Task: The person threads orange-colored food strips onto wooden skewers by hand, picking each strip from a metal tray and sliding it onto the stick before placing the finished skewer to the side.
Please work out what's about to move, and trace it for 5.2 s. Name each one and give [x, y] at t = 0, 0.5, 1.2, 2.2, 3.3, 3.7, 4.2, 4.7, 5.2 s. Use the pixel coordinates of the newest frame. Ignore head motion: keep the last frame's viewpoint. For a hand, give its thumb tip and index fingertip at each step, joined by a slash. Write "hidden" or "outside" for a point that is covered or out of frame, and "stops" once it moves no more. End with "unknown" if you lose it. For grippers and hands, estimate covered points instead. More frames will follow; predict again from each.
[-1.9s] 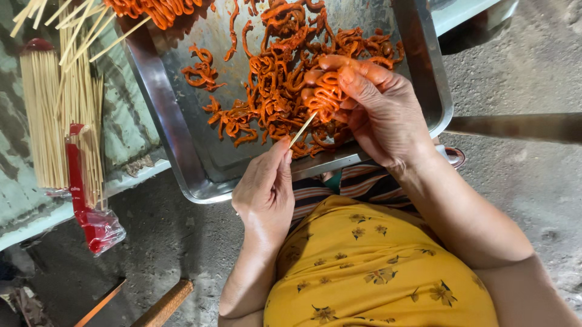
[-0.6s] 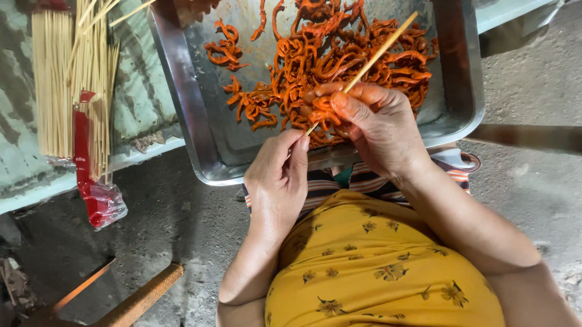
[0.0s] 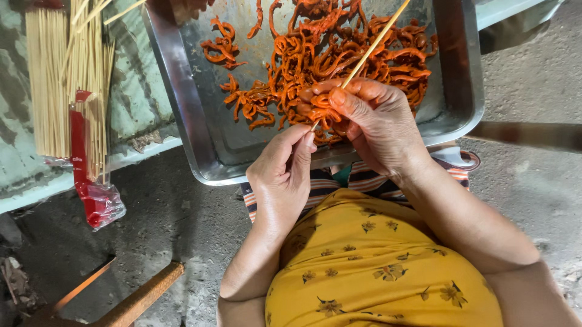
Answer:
wooden skewer: [356, 69] [359, 68] [352, 71] [247, 65] [233, 59] [227, 52] stops
orange food strip: [326, 109] [329, 105] [324, 107] [245, 100] [237, 95] [232, 90] stops
left hand: [310, 137]/[305, 127] [310, 139]/[305, 129] [303, 138]/[299, 129] [241, 134]/[241, 125] [236, 127]/[234, 118] stops
right hand: [338, 100]/[325, 83] [328, 112]/[321, 85] [337, 109]/[327, 78] [389, 102]/[392, 96] [385, 107]/[395, 102] [409, 98]/[414, 89] [417, 67]/[412, 55] [378, 57]/[381, 43] [388, 65]/[373, 45]

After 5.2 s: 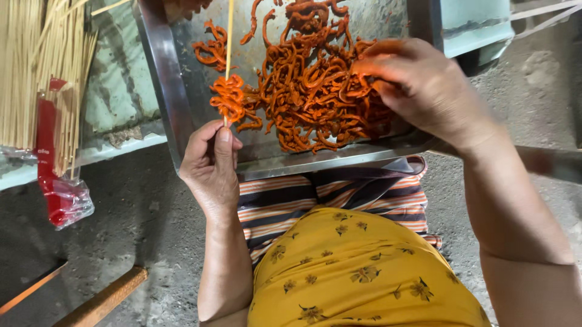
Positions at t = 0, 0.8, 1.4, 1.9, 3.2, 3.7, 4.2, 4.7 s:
wooden skewer: [228, 62] [231, 61] [236, 60] [250, 76] [298, 127] [300, 127] [299, 134] [295, 146]
orange food strip: [228, 98] [229, 95] [233, 97] [245, 114] [272, 159] [273, 161] [271, 165] [267, 173]
orange food strip: [362, 76] [357, 78] [338, 110] [349, 139] [348, 103] [355, 100] [355, 96] [349, 101]
left hand: [227, 131]/[224, 122] [228, 129]/[227, 120] [232, 130]/[230, 122] [236, 140]/[236, 131] [254, 181]/[248, 172] [254, 185]/[249, 176] [252, 188]/[247, 178] [243, 199]/[237, 185]
right hand: [377, 85]/[365, 66] [365, 78]/[358, 64] [335, 123]/[334, 98] [347, 139]/[332, 112] [355, 95]/[353, 72] [362, 86]/[350, 86] [361, 83]/[348, 83] [356, 106]/[351, 94]

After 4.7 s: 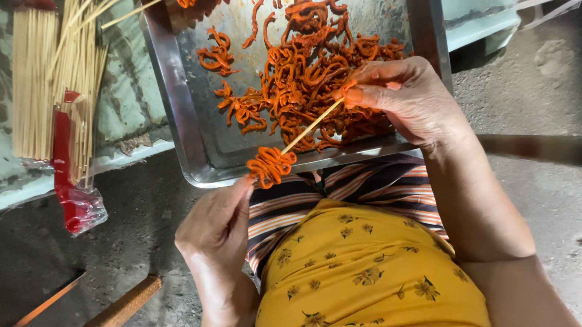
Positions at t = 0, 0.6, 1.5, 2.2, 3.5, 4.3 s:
wooden skewer: [298, 138] [304, 127] [305, 126] [303, 130] stops
orange food strip: [271, 166] [280, 159] [281, 159] [276, 158] stops
left hand: [248, 192]/[242, 178] [263, 182]/[256, 172] [265, 179]/[259, 171] [257, 178]/[250, 168] stops
right hand: [357, 96]/[351, 85] [370, 82]/[354, 97] [368, 81]/[353, 78] [365, 86]/[353, 81] [369, 86]/[361, 77] [369, 80]/[359, 72]

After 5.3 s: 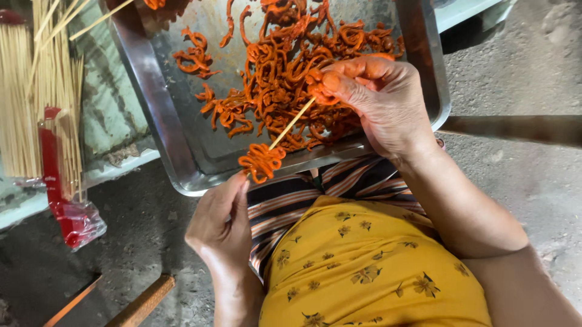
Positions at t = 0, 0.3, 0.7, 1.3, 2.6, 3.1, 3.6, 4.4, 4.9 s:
wooden skewer: [286, 130] [290, 130] [286, 120] [293, 124] [291, 128] [289, 128] [291, 123] [318, 92] [317, 95]
orange food strip: [262, 162] [267, 159] [264, 155] [271, 157] [270, 160] [269, 160] [271, 154] [287, 133] [286, 134]
orange food strip: [322, 87] [323, 92] [311, 80] [326, 80] [325, 79] [324, 78] [326, 76] [306, 112] [303, 112]
left hand: [244, 183]/[238, 175] [251, 179]/[245, 172] [251, 178]/[243, 172] [256, 179]/[250, 171] [256, 186]/[249, 176] [253, 188]/[247, 174] [255, 180]/[248, 171] [274, 159]/[268, 145] [274, 155]/[265, 147]
right hand: [337, 86]/[334, 75] [337, 88]/[334, 75] [354, 89]/[335, 78] [354, 69]/[350, 56] [342, 82]/[348, 61] [343, 88]/[342, 74] [344, 66]/[323, 56] [315, 104]/[306, 96] [304, 123]/[297, 97]

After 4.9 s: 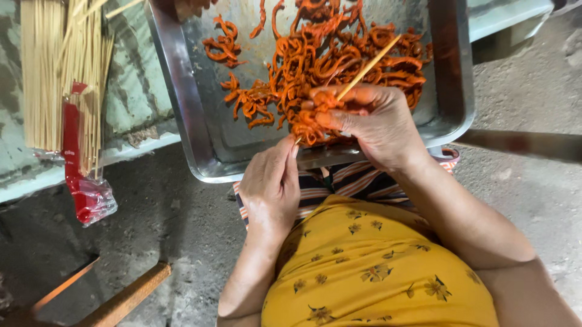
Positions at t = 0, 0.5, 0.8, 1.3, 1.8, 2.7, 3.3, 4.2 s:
wooden skewer: [346, 91] [273, 73] [278, 76] [280, 78] [276, 80] [283, 85] [285, 79] [253, 60]
orange food strip: [310, 127] [255, 107] [258, 108] [260, 106] [259, 106] [264, 112] [263, 110] [239, 95]
orange food strip: [327, 107] [265, 88] [270, 89] [272, 89] [270, 91] [277, 97] [277, 93] [247, 76]
left hand: [295, 147]/[289, 139] [245, 133]/[243, 128] [247, 130]/[243, 126] [248, 132]/[246, 128] [246, 129]/[244, 126] [253, 137]/[250, 133] [248, 133]/[245, 128] [225, 124]/[220, 120]
right hand: [327, 118]/[322, 93] [352, 119]/[359, 98] [357, 114]/[363, 100] [357, 105]/[363, 94] [351, 104]/[359, 93] [344, 144]/[368, 139] [437, 73]/[439, 59] outside

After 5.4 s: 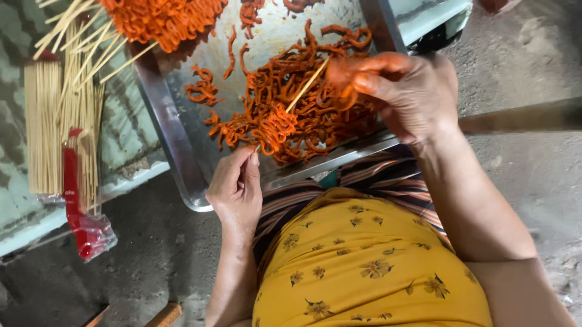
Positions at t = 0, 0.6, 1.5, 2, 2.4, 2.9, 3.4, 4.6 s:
wooden skewer: [291, 106] [296, 118] [298, 124] [299, 114] [299, 114] [301, 116] [297, 116] [302, 124]
orange food strip: [271, 135] [274, 145] [272, 150] [276, 145] [279, 146] [279, 147] [275, 147] [281, 153]
orange food strip: [283, 120] [287, 132] [285, 137] [288, 130] [289, 132] [290, 131] [287, 132] [292, 139]
orange food strip: [343, 80] [351, 87] [343, 94] [334, 81] [332, 75] [331, 73] [329, 73] [335, 89]
left hand: [254, 153]/[250, 149] [258, 163]/[252, 156] [252, 166]/[247, 158] [259, 164]/[253, 157] [262, 169]/[258, 159] [262, 167]/[258, 160] [259, 168]/[255, 161] [263, 174]/[260, 162]
right hand: [362, 81]/[357, 65] [355, 75]/[342, 72] [349, 89]/[338, 85] [351, 78]/[343, 59] [354, 69]/[350, 58] [348, 77]/[347, 65] [343, 82]/[343, 66] [328, 103]/[331, 55]

